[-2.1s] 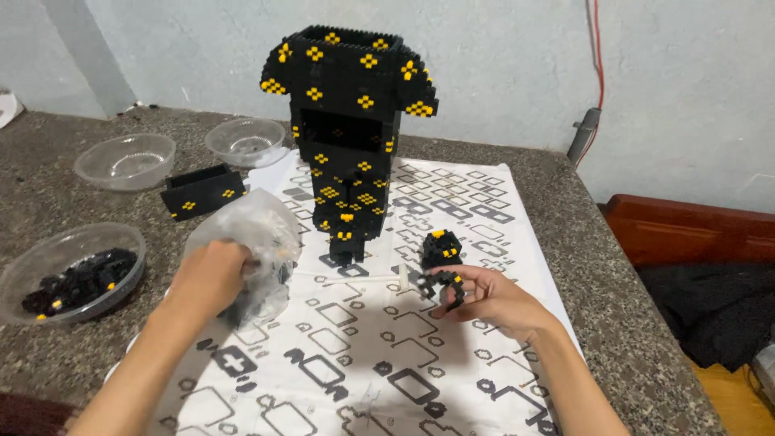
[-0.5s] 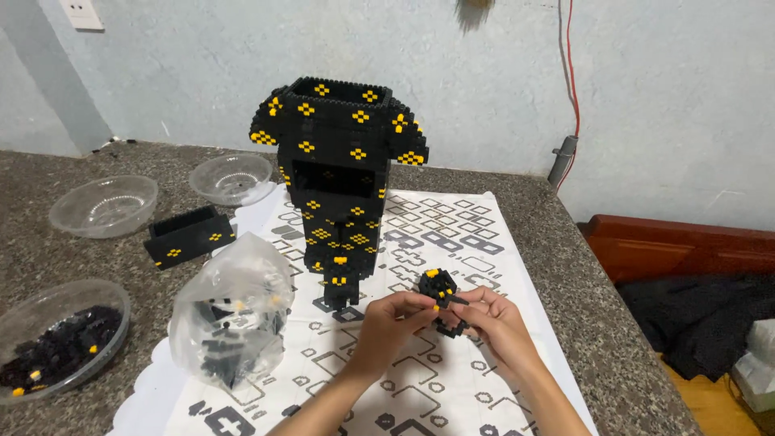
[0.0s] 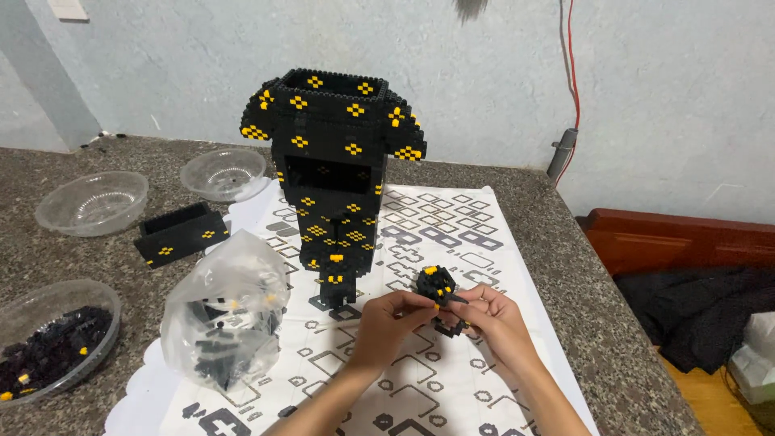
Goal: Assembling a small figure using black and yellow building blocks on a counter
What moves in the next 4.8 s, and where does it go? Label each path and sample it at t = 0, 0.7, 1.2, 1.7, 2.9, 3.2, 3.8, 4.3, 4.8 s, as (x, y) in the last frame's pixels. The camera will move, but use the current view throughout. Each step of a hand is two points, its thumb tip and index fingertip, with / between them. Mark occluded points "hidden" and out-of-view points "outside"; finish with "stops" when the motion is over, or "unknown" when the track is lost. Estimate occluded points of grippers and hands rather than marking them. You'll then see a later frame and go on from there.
small black and yellow block frame: (449, 315) (450, 316) (452, 318) (454, 322) (456, 330) (450, 351) stops
small white plastic hammer: hidden hidden hidden hidden hidden (387, 317) (428, 340) (433, 338) (434, 356)
left hand: (434, 311)/(433, 308) (434, 310)/(434, 307) (436, 313)/(437, 302) (445, 319)/(439, 302) (440, 333)/(438, 305) (390, 326)/(386, 317) (430, 340)/(441, 337) (434, 348)/(441, 343) (435, 362)/(445, 354)
right hand: (453, 306)/(453, 301) (452, 306)/(454, 303) (454, 309)/(455, 305) (451, 311)/(449, 300) (454, 319)/(448, 309) (443, 347)/(435, 337) (458, 369)/(446, 330) (464, 371)/(448, 331) (467, 374)/(446, 342)

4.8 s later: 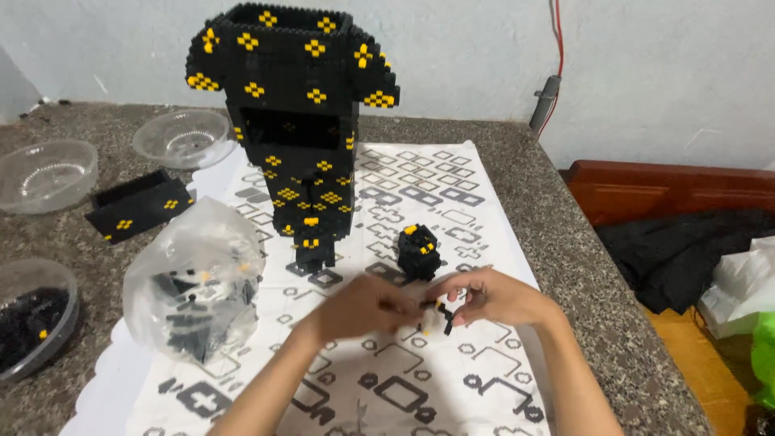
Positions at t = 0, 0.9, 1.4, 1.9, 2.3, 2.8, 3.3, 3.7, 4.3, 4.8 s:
small white plastic hammer: (418, 317) (414, 306) (424, 292) (432, 303) (410, 315) (416, 315) (411, 317) (406, 318) (404, 307) (408, 292)
left hand: (417, 322)/(427, 313) (412, 307)/(418, 299) (423, 297)/(431, 285) (429, 312)/(439, 297) (411, 319)/(418, 307) (415, 327)/(421, 315) (411, 328)/(418, 316) (407, 326)/(417, 311) (406, 315)/(410, 303) (414, 299)/(413, 289)
right hand: (450, 332)/(428, 302) (452, 331)/(425, 294) (449, 333)/(427, 288) (451, 328)/(423, 285) stops

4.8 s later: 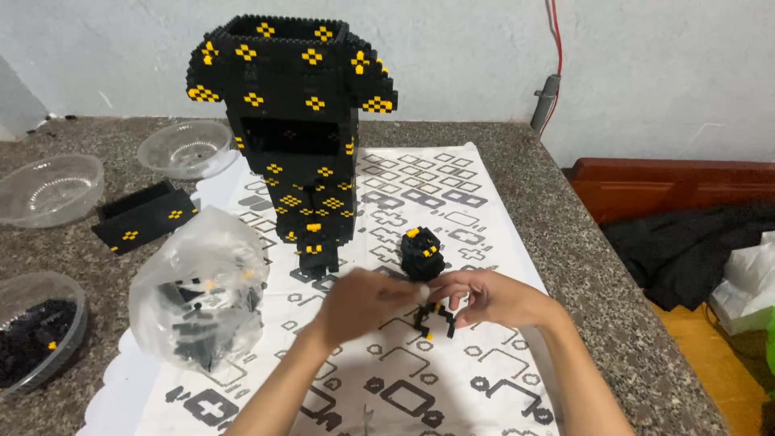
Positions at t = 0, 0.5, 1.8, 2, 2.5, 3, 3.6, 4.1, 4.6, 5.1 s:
small black and yellow block frame: (435, 319) (437, 316) (426, 295) (427, 297) (428, 300) (429, 307) (442, 293) (441, 287) (442, 287) (447, 285)
small white plastic hammer: (413, 293) (395, 289) hidden hidden hidden hidden (422, 337) (447, 314) (447, 310) (423, 294)
left hand: (419, 300)/(418, 290) (398, 289)/(398, 282) (412, 293)/(415, 283) (412, 295)/(416, 283) (414, 297)/(418, 286) (404, 291)/(402, 284) (421, 345)/(435, 324) (425, 367)/(453, 354) (420, 361)/(448, 348) (420, 356)/(441, 330)
right hand: (454, 332)/(426, 287) (449, 344)/(428, 291) (447, 296)/(434, 267) (447, 298)/(433, 270) (447, 301)/(433, 272) (445, 303)/(429, 279) (453, 290)/(439, 275) (460, 280)/(445, 265) (463, 281)/(448, 264) (466, 283)/(448, 262)

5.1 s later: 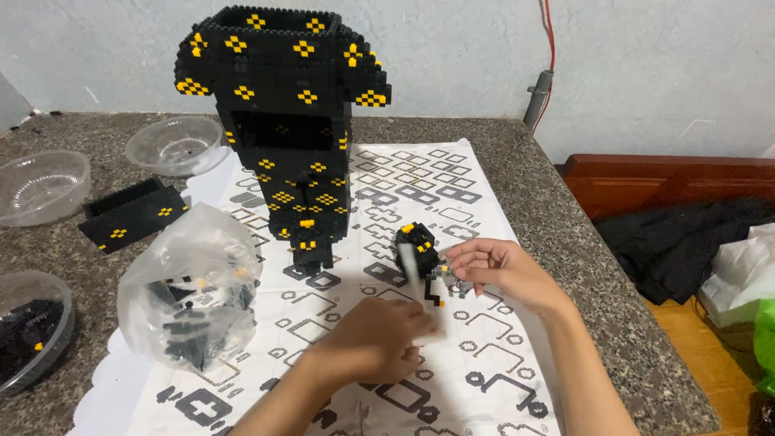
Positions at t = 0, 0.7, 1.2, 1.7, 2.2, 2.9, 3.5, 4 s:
small black and yellow block frame: (442, 281) (440, 282) (438, 284) (437, 287) (436, 287) (431, 269) (426, 262) (417, 283)
small white plastic hammer: (418, 289) (369, 288) (369, 288) (369, 288) (369, 288) (369, 288) hidden hidden
left hand: (415, 352)/(436, 326) (347, 265)/(346, 275) (198, 306)/(199, 290) (201, 316)/(205, 304) (194, 315)/(207, 292) (405, 251)/(403, 232) (405, 259)/(404, 247) (411, 267)/(412, 254)
right hand: (460, 278)/(443, 258) (455, 279)/(443, 258) (453, 279)/(437, 262) (454, 280)/(437, 263) (454, 279)/(438, 264) (450, 279)/(437, 253) (444, 278)/(439, 258) (425, 293)/(412, 276)

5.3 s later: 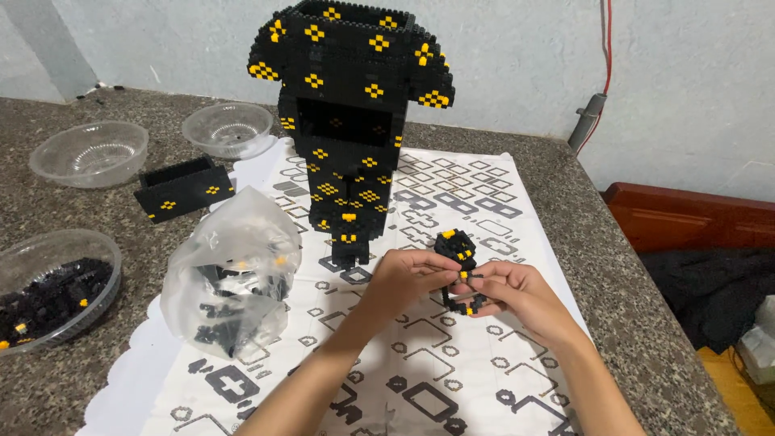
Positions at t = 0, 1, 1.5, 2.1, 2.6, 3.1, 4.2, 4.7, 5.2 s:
small black and yellow block frame: (461, 294) (462, 295) (466, 301) (476, 327) (463, 322) (461, 322) (442, 332) (447, 329) (446, 323)
small white plastic hammer: hidden hidden hidden (414, 283) (457, 295) (455, 301) (440, 307) (442, 300) (442, 323)
left hand: (455, 277)/(456, 268) (460, 279)/(462, 269) (461, 286)/(462, 271) (425, 296)/(428, 283) (446, 299)/(446, 303) (443, 316)/(447, 315) (438, 307)/(441, 299) (426, 305)/(437, 297) (431, 323)/(438, 318)
right hand: (472, 283)/(462, 283) (468, 285)/(457, 280) (473, 291)/(460, 290) (467, 307)/(457, 307) (471, 345)/(458, 304) (472, 347)/(449, 300) (474, 339)/(450, 297) (460, 333)/(441, 296) (460, 333)/(442, 298)

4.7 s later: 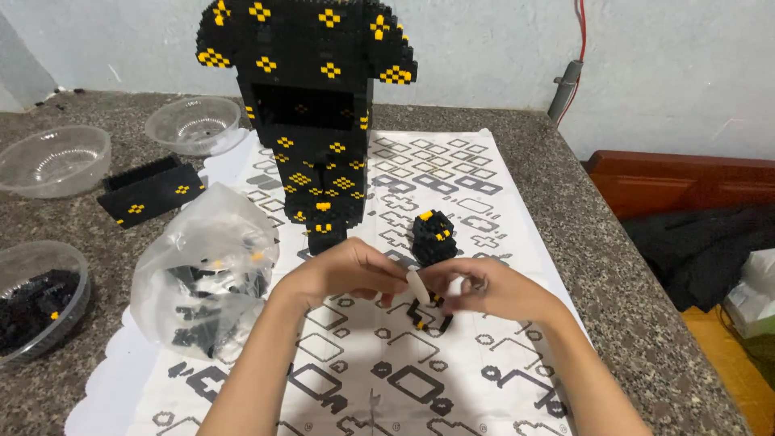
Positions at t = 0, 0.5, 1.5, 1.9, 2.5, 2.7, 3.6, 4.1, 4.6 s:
small white plastic hammer: (409, 285) (413, 308) (417, 264) (425, 269) (427, 309) (428, 318) (419, 279) (415, 275) (420, 272)
left hand: (404, 291)/(416, 282) (412, 308)/(419, 302) (415, 274)/(420, 271) (427, 280)/(428, 271) (421, 313)/(429, 303) (429, 316)/(429, 313) (422, 287)/(427, 276) (423, 282)/(423, 272) (425, 279)/(426, 269)

